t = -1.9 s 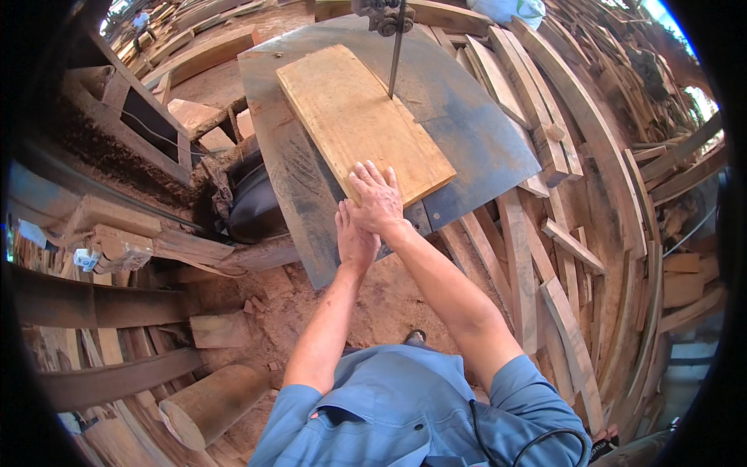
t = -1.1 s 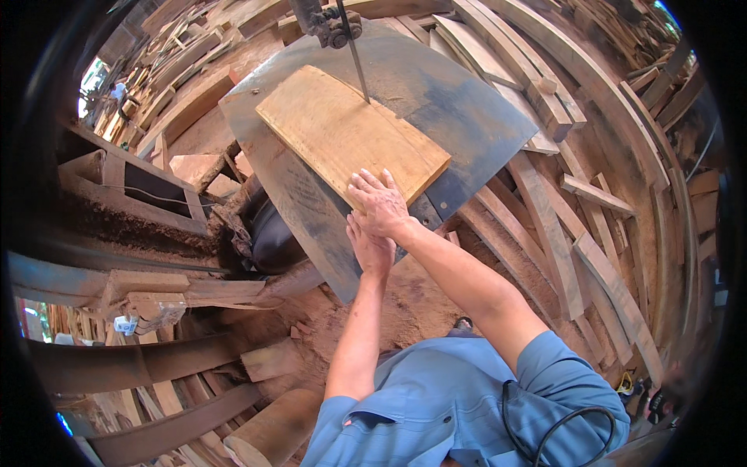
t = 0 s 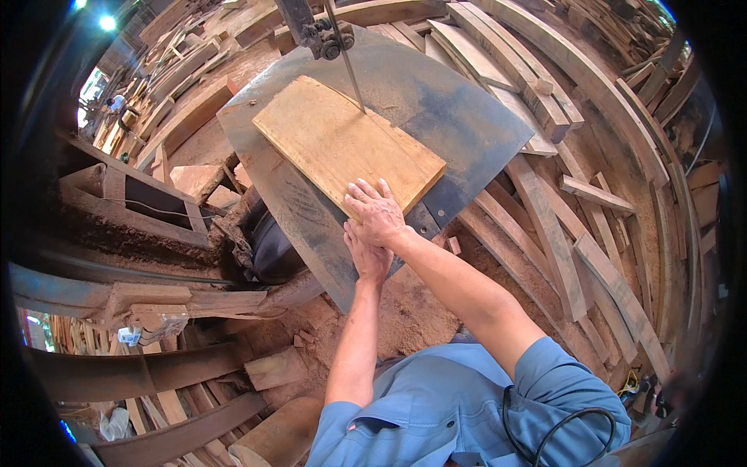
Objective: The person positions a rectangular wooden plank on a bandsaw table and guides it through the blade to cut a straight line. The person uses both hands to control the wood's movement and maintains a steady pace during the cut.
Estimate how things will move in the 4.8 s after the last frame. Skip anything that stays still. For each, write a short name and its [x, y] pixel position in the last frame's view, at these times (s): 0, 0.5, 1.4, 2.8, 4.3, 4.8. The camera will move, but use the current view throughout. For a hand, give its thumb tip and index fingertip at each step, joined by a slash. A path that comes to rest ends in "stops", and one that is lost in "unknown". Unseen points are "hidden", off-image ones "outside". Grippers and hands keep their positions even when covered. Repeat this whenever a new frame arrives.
left hand: [386, 235]/[364, 214] [385, 233]/[364, 214] [384, 232]/[365, 212] [389, 230]/[362, 210] [390, 232]/[362, 211] [380, 232]/[349, 213]
right hand: [352, 224]/[349, 196] [353, 222]/[347, 196] [353, 220]/[347, 195] [352, 218]/[346, 192] [351, 218]/[347, 194] [376, 213]/[371, 202]

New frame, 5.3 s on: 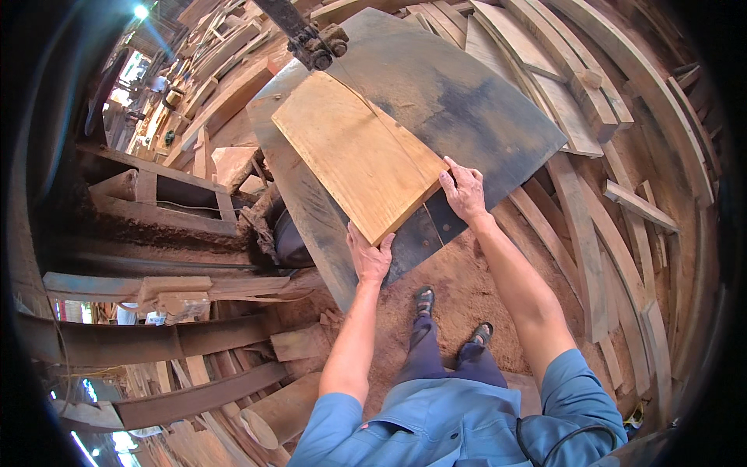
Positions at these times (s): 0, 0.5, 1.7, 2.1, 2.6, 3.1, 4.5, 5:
left hand: [394, 234]/[352, 217] [396, 235]/[350, 216] [400, 238]/[354, 220] [399, 238]/[355, 218] [403, 234]/[349, 215] [393, 237]/[372, 213] stops
right hand: [440, 175]/[447, 158] [439, 173]/[438, 157] [448, 177]/[449, 161] [446, 176]/[448, 161] [424, 206]/[437, 178] [370, 240]/[372, 206] [367, 229]/[364, 197] [363, 227]/[364, 197]

